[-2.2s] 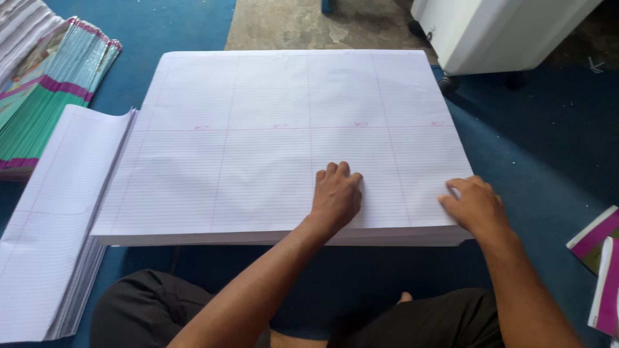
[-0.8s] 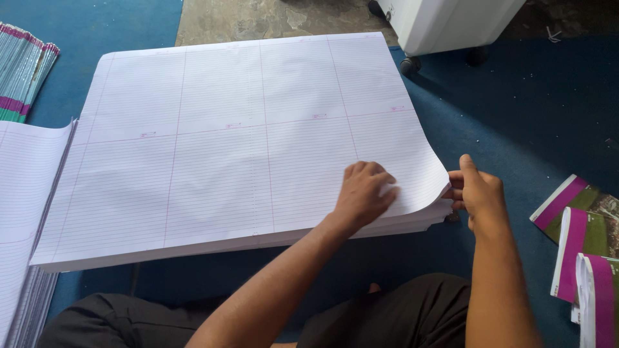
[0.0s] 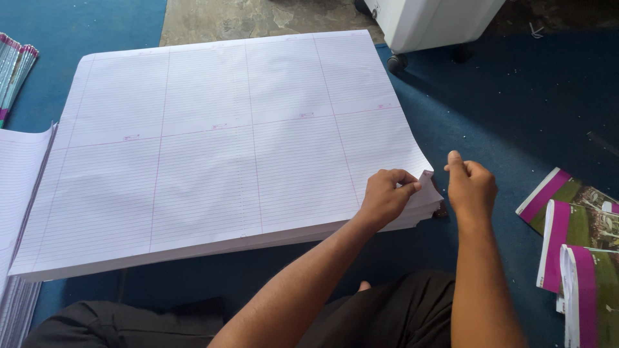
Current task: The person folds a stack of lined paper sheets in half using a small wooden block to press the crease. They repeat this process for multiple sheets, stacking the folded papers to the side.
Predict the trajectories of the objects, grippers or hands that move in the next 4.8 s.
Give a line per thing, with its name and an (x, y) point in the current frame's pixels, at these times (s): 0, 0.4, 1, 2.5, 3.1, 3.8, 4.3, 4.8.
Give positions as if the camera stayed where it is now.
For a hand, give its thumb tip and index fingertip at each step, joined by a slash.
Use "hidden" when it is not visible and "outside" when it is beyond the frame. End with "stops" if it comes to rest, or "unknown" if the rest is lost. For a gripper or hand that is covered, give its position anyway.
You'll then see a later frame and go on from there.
left hand: (419, 184)/(416, 185) (419, 187)/(415, 187) (361, 127)/(362, 135) (361, 110)/(340, 108) (362, 110)/(341, 107) (367, 114)/(356, 107) (367, 116)/(355, 105) (360, 120)/(361, 107)
right hand: (452, 154)/(446, 176) (427, 179)/(427, 197) (413, 189)/(428, 205) (399, 219)/(425, 225) (399, 219)/(420, 227) (398, 218)/(416, 226) stops

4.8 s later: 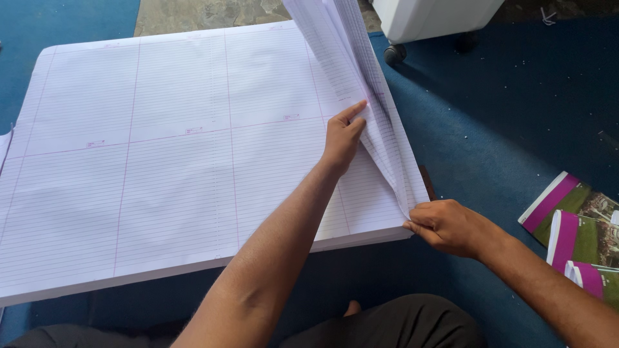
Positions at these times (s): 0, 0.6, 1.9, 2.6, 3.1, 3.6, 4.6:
batch of lined paper sheets: (205, 147) (207, 146) (207, 148) (210, 146) (209, 144) (210, 143) (185, 147)
left hand: (365, 117)/(367, 102) (378, 115)/(365, 105) (379, 115)/(366, 106) (376, 115)/(376, 118) (363, 107)/(363, 114) (370, 107)/(346, 88) (347, 104)/(342, 114)
right hand: (406, 227)/(424, 236) (406, 227)/(424, 236) (405, 228)/(424, 237) (406, 227)/(431, 236) (402, 148)/(418, 168) (401, 96)/(385, 109) (347, 117)/(353, 128)

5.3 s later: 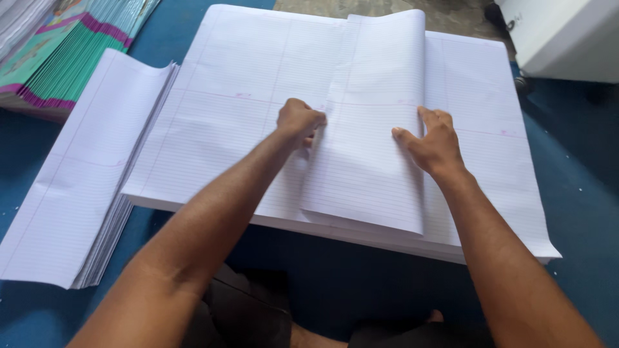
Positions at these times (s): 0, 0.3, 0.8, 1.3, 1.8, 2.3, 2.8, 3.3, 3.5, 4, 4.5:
batch of lined paper sheets: (334, 121) (302, 118) (270, 119) (250, 117) (245, 118) (246, 117) (245, 117) (248, 118) (246, 120) (243, 117) (242, 117)
left hand: (325, 120)/(320, 121) (274, 117)/(270, 116) (213, 117)/(207, 117) (177, 111)/(171, 112) (170, 111)/(165, 113) (168, 110)/(163, 108) (163, 110)/(163, 109) (263, 117)/(257, 104) (294, 144)/(280, 119) (292, 145)/(284, 121) (291, 145)/(287, 112)
right hand: (395, 134)/(423, 112) (365, 136)/(396, 109) (327, 135)/(354, 105) (308, 132)/(333, 101) (306, 124)/(326, 100) (318, 112)/(337, 91) (315, 120)/(334, 93) (315, 124)/(336, 99) (315, 124)/(337, 100) (380, 134)/(386, 127) (533, 200)/(538, 198)

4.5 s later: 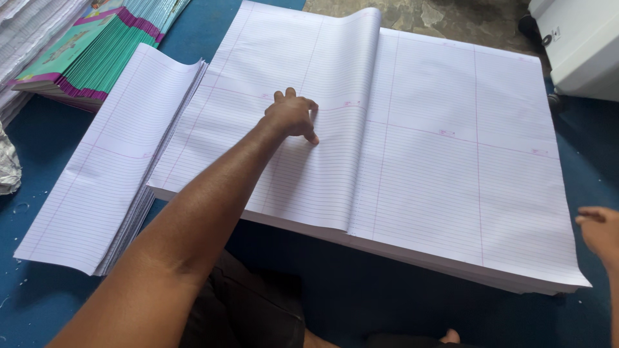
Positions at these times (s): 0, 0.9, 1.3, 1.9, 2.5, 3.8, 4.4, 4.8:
small dark wooden block: hidden (589, 234) (570, 162) (370, 134) (367, 129) (390, 27) (374, 72) (365, 114)
left hand: (319, 145)/(315, 110) (317, 146)/(314, 110) (321, 144)/(316, 110) (317, 141)/(332, 108) (315, 143)/(332, 110) (308, 137)/(333, 111) (312, 143)/(329, 112) (319, 142)/(321, 106)
right hand: (570, 215)/(575, 212) (565, 246)/(574, 248) (563, 179)/(578, 163) (379, 147)/(365, 120) (374, 146)/(362, 122) (395, 42)/(394, 22) (381, 86)/(373, 64) (371, 127)/(360, 106)

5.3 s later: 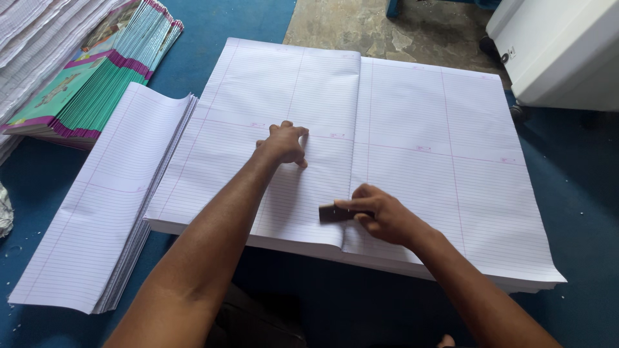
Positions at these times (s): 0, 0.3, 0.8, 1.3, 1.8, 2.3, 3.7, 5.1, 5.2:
batch of lined paper sheets: (266, 138) (264, 137) (266, 138) (267, 137) (268, 137) (276, 139) (343, 161) (323, 154) (322, 154)
small dark wooden block: (346, 213) (349, 232) (385, 185) (439, 173) (451, 186) stops
left hand: (308, 167)/(306, 132) (308, 167)/(306, 133) (308, 165)/(306, 132) (309, 166)/(307, 134) (311, 165)/(303, 138) (277, 140)/(272, 130) (281, 155)/(283, 157) (293, 153)/(284, 151) (293, 153)/(285, 151)
right hand: (355, 219)/(334, 206) (360, 236)/(339, 225) (396, 198)/(384, 182) (437, 185)/(441, 170) (351, 143)/(369, 144) (355, 137)/(352, 145) (393, 149)/(423, 134) (326, 167)/(340, 138) (333, 154)/(345, 128)

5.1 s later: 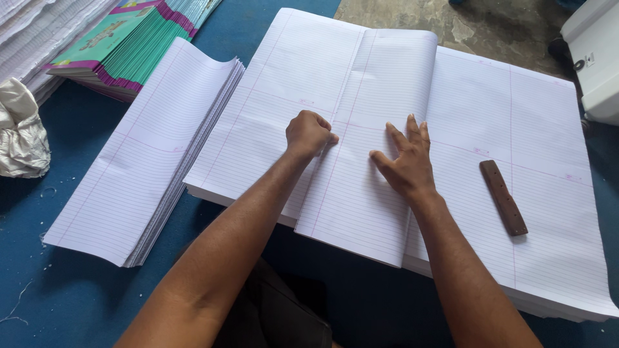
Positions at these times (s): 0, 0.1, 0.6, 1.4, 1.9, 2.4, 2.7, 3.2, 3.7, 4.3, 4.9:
small dark wooden block: (503, 197) (503, 197) (503, 197) (500, 194) (499, 192) (408, 154) (412, 172) (420, 131) (428, 77) (439, 52) (430, 94)
left hand: (337, 137)/(329, 134) (337, 138)/(329, 135) (335, 138)/(329, 134) (343, 142)/(341, 133) (350, 162)/(361, 124) (351, 164)/(352, 139) (352, 163)/(360, 125) (348, 166)/(366, 116) (348, 163)/(364, 121) (344, 159)/(363, 120) (351, 164)/(366, 119)
right hand: (372, 157)/(390, 129) (383, 145)/(399, 119) (384, 149)/(398, 128) (466, 160)/(480, 141) (494, 198)/(500, 191) (410, 168)/(402, 146) (411, 184)/(405, 164) (419, 145)/(416, 125) (427, 90)/(431, 70) (435, 66)/(446, 50) (428, 108)/(430, 90)

